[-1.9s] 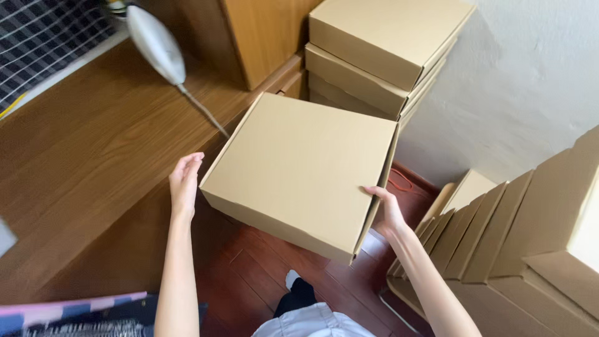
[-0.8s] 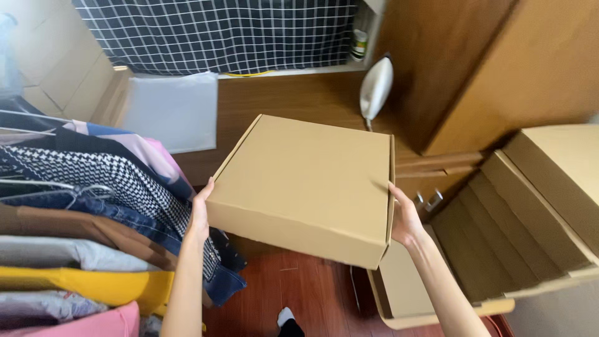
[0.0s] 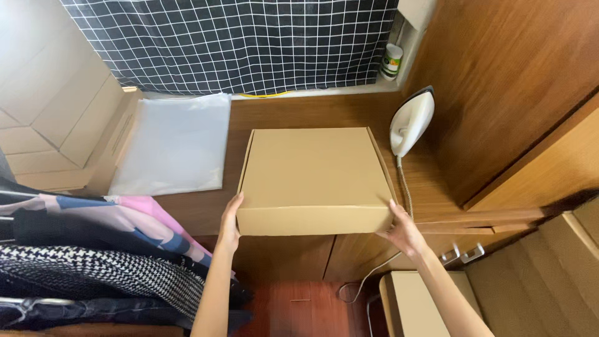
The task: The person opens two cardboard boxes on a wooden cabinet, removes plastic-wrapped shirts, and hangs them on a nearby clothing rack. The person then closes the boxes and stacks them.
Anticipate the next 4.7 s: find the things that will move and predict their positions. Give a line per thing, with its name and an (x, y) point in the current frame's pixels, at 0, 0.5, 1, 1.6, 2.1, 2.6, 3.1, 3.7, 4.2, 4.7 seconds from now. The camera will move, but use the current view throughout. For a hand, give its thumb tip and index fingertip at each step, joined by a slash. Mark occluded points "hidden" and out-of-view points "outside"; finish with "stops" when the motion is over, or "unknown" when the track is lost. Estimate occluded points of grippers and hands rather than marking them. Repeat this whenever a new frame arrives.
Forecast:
brown cardboard box: (314, 180) (313, 178) (319, 176) (313, 137) (305, 107) (306, 124) stops
left hand: (245, 188)/(238, 193) (249, 219)/(241, 216) (238, 203)/(234, 195) (208, 68)/(231, 81) (225, 41)/(232, 43) (223, 74)/(233, 77) (246, 168)/(253, 170) (276, 203)/(268, 192) (272, 207)/(269, 203) (283, 203)/(268, 181)
right hand: (389, 197)/(384, 199) (384, 219)/(391, 216) (386, 194)/(392, 188) (404, 54)/(396, 63) (374, 49)/(375, 46) (359, 82)/(356, 80) (361, 173)/(356, 171) (348, 203)/(358, 185) (347, 204)/(357, 198) (343, 185)/(352, 186)

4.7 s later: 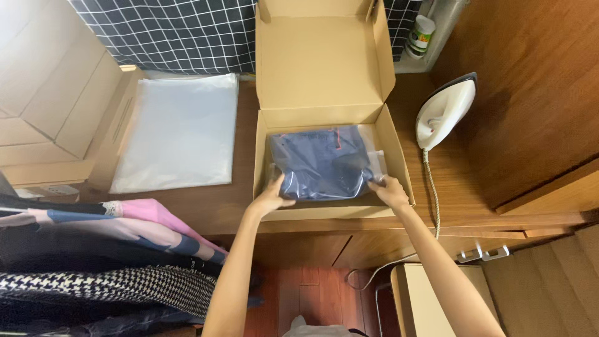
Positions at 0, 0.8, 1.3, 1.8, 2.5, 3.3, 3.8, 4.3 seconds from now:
clear plastic zip bag: (325, 165) (324, 157) (329, 161) (326, 156) (332, 149) (328, 160) (328, 165) (322, 161)
navy T-shirt with red logo: (320, 165) (320, 154) (322, 150) (320, 151) (319, 147) (318, 156) (319, 160) (314, 160)
left hand: (299, 204)/(282, 176) (286, 174)/(276, 167) (281, 173)/(282, 173) (283, 191)/(281, 163) (271, 147)/(271, 153) (256, 167)/(258, 166) (246, 180)/(248, 172) (248, 184)/(254, 184)
right hand: (366, 183)/(374, 183) (366, 175)/(371, 183) (371, 170)/(375, 169) (370, 183)/(372, 170) (403, 134)/(400, 139) (400, 164)/(415, 153) (404, 175)/(421, 169) (315, 178)/(320, 155)

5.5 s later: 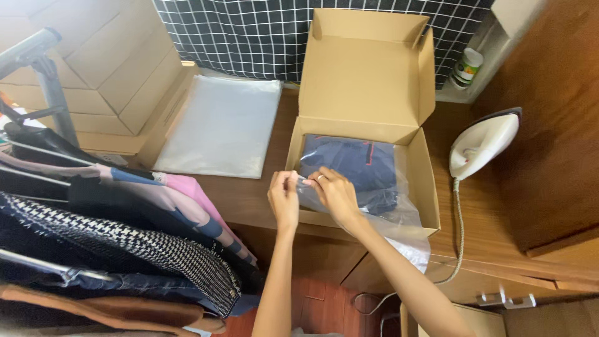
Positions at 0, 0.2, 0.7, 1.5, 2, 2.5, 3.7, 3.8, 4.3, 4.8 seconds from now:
clear plastic zip bag: (360, 187) (359, 184) (352, 181) (349, 183) (356, 182) (344, 177) (435, 165) (442, 175) (349, 154) (338, 175)
navy T-shirt with red logo: (353, 170) (353, 170) (353, 170) (353, 170) (353, 170) (342, 172) (393, 155) (398, 159) (506, 187) (594, 233)
left hand: (293, 171)/(295, 177) (284, 167)/(287, 169) (277, 155)/(280, 157) (386, 188)/(383, 192) (335, 179)/(346, 179) (297, 164)/(308, 154) (351, 131)/(337, 130) (355, 136)/(349, 137) (268, 123)/(268, 127) (280, 131)/(270, 126)
right hand: (307, 182)/(312, 184) (329, 184)/(333, 186) (438, 196)/(440, 198) (424, 187)/(421, 185) (353, 193)/(352, 194) (353, 213)/(335, 183) (437, 158)/(439, 146) (449, 164)/(450, 152) (530, 194)/(530, 182) (595, 227)/(597, 212)

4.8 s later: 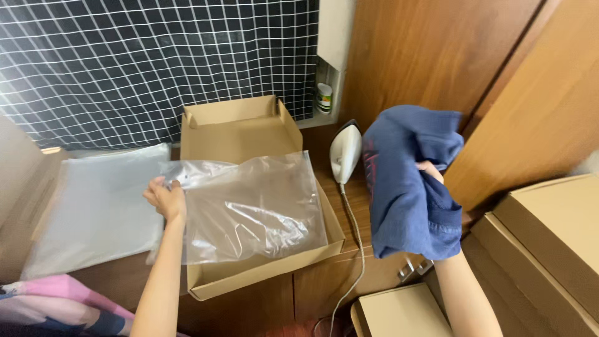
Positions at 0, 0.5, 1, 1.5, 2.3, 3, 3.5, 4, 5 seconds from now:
navy T-shirt with red logo: (412, 183) (387, 237) (407, 276) (356, 285) outside outside outside hidden hidden
left hand: (175, 184)/(163, 182) (335, 180)/(330, 168) (384, 211)/(378, 202) (331, 220)/(333, 231) outside outside unknown
right hand: (420, 179)/(420, 169) (392, 200)/(381, 191) (388, 218)/(380, 215) (413, 248)/(409, 241) outside outside outside outside unknown

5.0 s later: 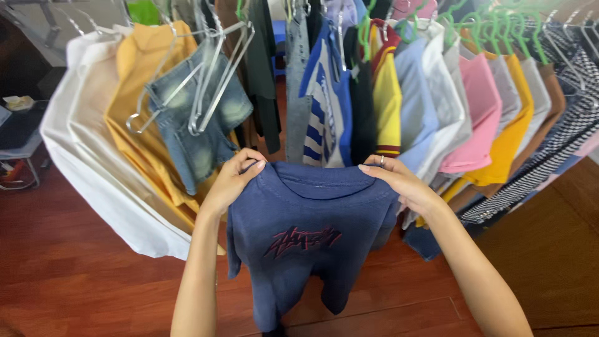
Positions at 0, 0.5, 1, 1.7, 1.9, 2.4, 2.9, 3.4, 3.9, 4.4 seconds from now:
navy T-shirt with red logo: (307, 239) (243, 198) (236, 183) (286, 200) (307, 214) (328, 235) (308, 258) (319, 245) (335, 243) (340, 251)
white wire hanger: (223, 80) (223, 80) (220, 66) (272, 70) (289, 80) (301, 114) (323, 134) (359, 121) (404, 125) (408, 129)
left hand: (264, 163)/(266, 157) (197, 111)/(185, 118) (215, 89)/(218, 92) (275, 109)/(276, 111) (297, 137)/(297, 138) (288, 204)/(289, 200) (269, 223)/(275, 218) (286, 203)/(283, 199) (287, 208)/(289, 212) (286, 194)/(291, 198)
right hand: (360, 167)/(362, 175) (293, 121)/(292, 129) (273, 115)/(277, 125) (311, 117)/(320, 132) (324, 116)/(325, 134) (336, 141)/(333, 139) (339, 149)/(314, 154) (377, 135)/(356, 154) (449, 133)/(417, 148) (452, 140)/(419, 153)

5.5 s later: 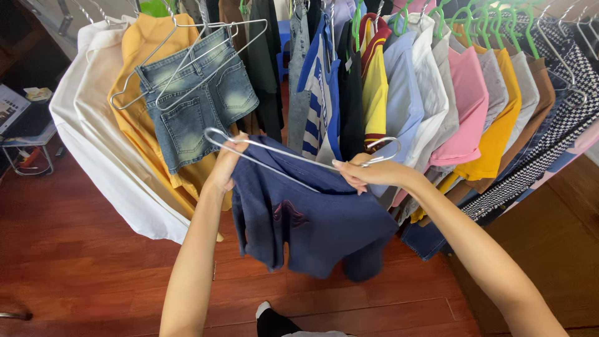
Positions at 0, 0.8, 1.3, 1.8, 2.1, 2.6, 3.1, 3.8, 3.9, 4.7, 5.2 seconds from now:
navy T-shirt with red logo: (309, 213) (311, 206) (320, 212) (319, 213) (315, 219) (319, 235) (323, 226) (332, 225) (331, 228) (304, 206) (298, 150)
white wire hanger: (323, 176) (339, 166) (341, 166) (340, 170) (336, 173) (340, 180) (345, 166) (341, 171) (341, 172) (291, 131) (294, 56)
left hand: (251, 136)/(251, 144) (224, 133)/(233, 146) (231, 133)/(239, 147) (228, 137)/(237, 150) (227, 138)/(232, 153) (272, 156)/(255, 165) (265, 175)/(248, 173) (330, 171)/(314, 170) (331, 168)/(313, 172) (279, 129)/(274, 131) (301, 61)/(301, 75)
right hand: (334, 168)/(363, 185) (361, 149)/(360, 147) (357, 152)/(355, 151) (357, 156)/(354, 154) (352, 161)/(348, 159) (339, 166)/(338, 168) (353, 153)/(346, 147) (344, 160)/(340, 154) (342, 159)/(337, 153) (317, 140)/(312, 145) (315, 70)/(315, 59)

